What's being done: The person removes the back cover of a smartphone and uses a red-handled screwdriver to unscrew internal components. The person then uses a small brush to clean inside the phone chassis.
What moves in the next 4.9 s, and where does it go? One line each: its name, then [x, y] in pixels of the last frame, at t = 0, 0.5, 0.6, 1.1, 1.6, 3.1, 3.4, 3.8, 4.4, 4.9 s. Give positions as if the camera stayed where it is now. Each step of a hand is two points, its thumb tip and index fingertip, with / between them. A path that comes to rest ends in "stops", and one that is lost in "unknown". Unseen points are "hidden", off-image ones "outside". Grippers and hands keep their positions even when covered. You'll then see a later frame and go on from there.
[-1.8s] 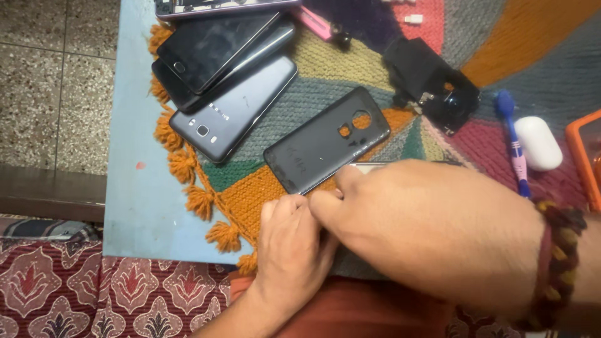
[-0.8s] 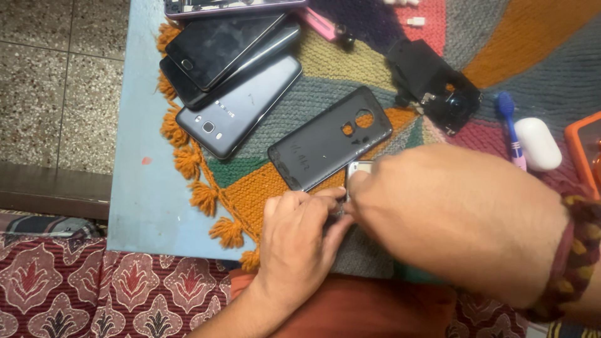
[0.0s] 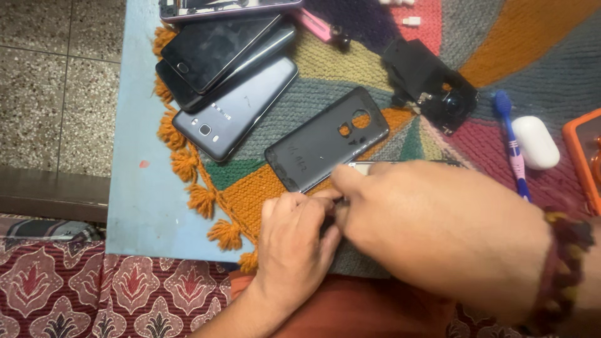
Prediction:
opened smartphone chassis with copper patch: [385, 168] [391, 170] [393, 170] [389, 169] [382, 166] [363, 172] [362, 171] [355, 173] [366, 178] [367, 176]
left hand: [335, 226]/[334, 204] [334, 228]/[332, 208] [333, 226]/[331, 208] [335, 226]/[333, 206] [340, 225]/[335, 201] [339, 225]/[334, 203] [343, 223]/[331, 211] [347, 221]/[333, 213] [349, 223]/[335, 207] [349, 221]/[344, 196]
right hand: [396, 236]/[382, 215] [388, 240]/[377, 215] [387, 246]/[376, 227] [397, 243]/[382, 220] [405, 244]/[373, 209] [397, 241]/[365, 204] [393, 239]/[368, 206] [387, 227]/[371, 200] [396, 229]/[389, 212] [388, 226]/[369, 204]

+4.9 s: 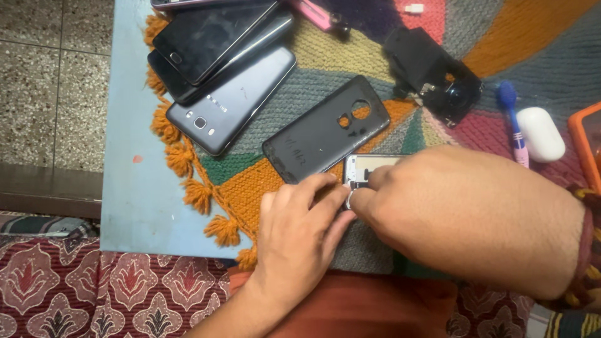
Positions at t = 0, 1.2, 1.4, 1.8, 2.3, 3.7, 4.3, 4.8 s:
opened smartphone chassis with copper patch: [368, 169] [403, 179] [403, 178] [404, 176] [405, 176] [403, 175] [400, 176] [397, 181]
left hand: [349, 216]/[345, 189] [335, 219]/[347, 187] [337, 219]/[348, 188] [344, 217]/[347, 191] [347, 217]/[346, 190] [342, 219]/[344, 191] [340, 220]/[342, 192] [337, 219]/[341, 191]
right hand: [390, 221]/[371, 197] [372, 270]/[379, 254] [374, 271]/[382, 258] [384, 248]/[388, 231] [386, 255]/[391, 244] [392, 250]/[391, 229] [385, 246]/[381, 226] [381, 259]/[374, 238]

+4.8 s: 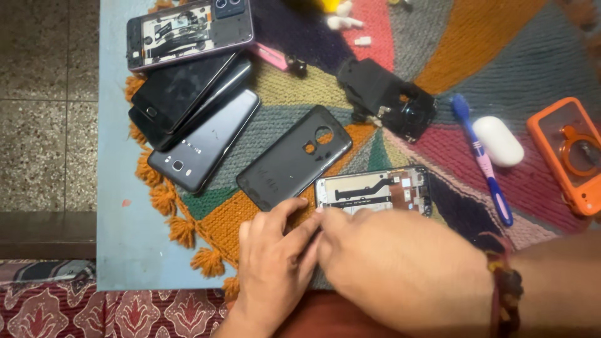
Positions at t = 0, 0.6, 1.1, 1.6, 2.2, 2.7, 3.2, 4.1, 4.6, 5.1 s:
red-handled screwdriver: hidden hidden hidden hidden hidden hidden hidden hidden [408, 220] [405, 205]
left hand: [320, 239]/[319, 211] [314, 243]/[316, 216] [316, 241]/[315, 219] [314, 241]/[318, 214] [316, 243]/[319, 214] [318, 241]/[317, 213] [314, 242]/[316, 210] [325, 236]/[319, 214] [321, 248]/[326, 229] [315, 244]/[317, 238]
right hand: [364, 276]/[358, 255] [349, 275]/[348, 250] [356, 273]/[347, 244] [353, 272]/[345, 249] [358, 273]/[352, 248] [350, 274]/[352, 257] [355, 260]/[341, 235] [382, 242]/[377, 227] [412, 235]/[410, 215] [409, 216]/[411, 202]

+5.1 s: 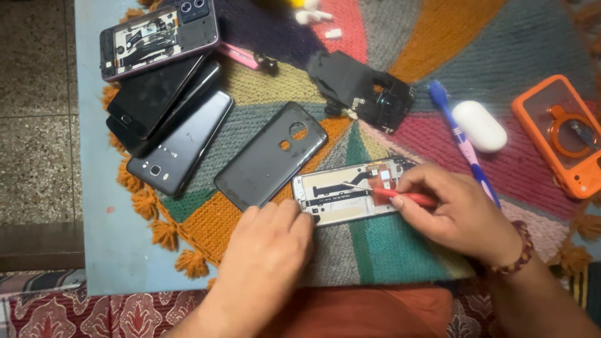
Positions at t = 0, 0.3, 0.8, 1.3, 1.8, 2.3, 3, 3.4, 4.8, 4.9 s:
opened smartphone chassis with copper patch: [353, 192] [352, 193] [352, 193] [361, 188] [348, 190] [336, 190] [367, 186] stops
red-handled screwdriver: [396, 194] [400, 191] [411, 209] [372, 192] [348, 190] [334, 197] [434, 153] [425, 167] [422, 199] [424, 197]
left hand: [301, 240]/[302, 233] [273, 205]/[273, 192] [310, 232]/[297, 212] [319, 227]/[313, 206] [320, 227]/[314, 206] [322, 226]/[316, 207] [324, 229]/[313, 204] [325, 227]/[313, 194] [310, 181]/[311, 179] [306, 184]/[308, 180]
right hand: [401, 206]/[402, 192] [400, 201]/[401, 190] [425, 221]/[423, 202] [383, 200]/[375, 180] [358, 204]/[347, 181] [350, 216]/[334, 189] [439, 153]/[425, 161] [424, 181]/[424, 156] [397, 224]/[393, 184] [398, 221]/[395, 184]

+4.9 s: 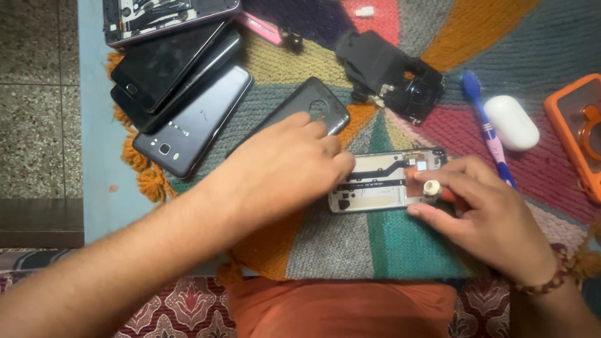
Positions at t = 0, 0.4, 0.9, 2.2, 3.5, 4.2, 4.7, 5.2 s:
opened smartphone chassis with copper patch: [388, 181] [385, 180] [383, 181] [371, 179] [377, 181] stops
red-handled screwdriver: [442, 192] [515, 232] [446, 189] [416, 173] [421, 241] [422, 234] [412, 236] [421, 226]
left hand: [323, 172]/[324, 168] [336, 217]/[330, 183] [337, 225]/[329, 189] [343, 221]/[336, 192] [345, 224]/[328, 150] stops
right hand: [413, 216]/[412, 177] [516, 187]/[495, 194] [433, 193]/[437, 187] [399, 187]/[413, 156] [400, 240]/[422, 236] [405, 236]/[425, 223] [399, 247]/[410, 229] [415, 231]/[423, 218]

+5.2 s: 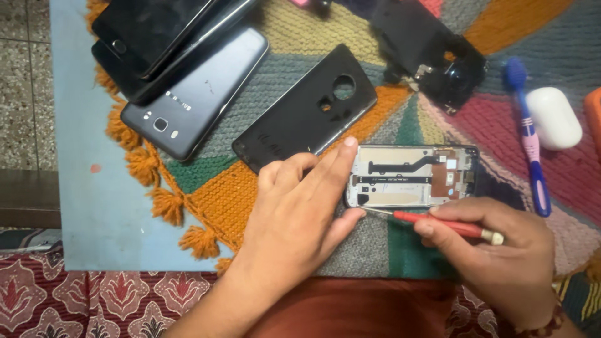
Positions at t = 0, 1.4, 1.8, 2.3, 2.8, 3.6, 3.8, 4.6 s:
red-handled screwdriver: [434, 223] [406, 232] [387, 224] [377, 219] [377, 217] [375, 213] [375, 214] [401, 231]
left hand: [358, 216]/[349, 141] [358, 216]/[350, 142] [358, 217]/[350, 142] [360, 214]/[350, 145] [364, 214]/[354, 155] stops
right hand: [427, 227]/[436, 214] [407, 247]/[410, 236] [387, 233]/[388, 207] [389, 233]/[381, 214] stops

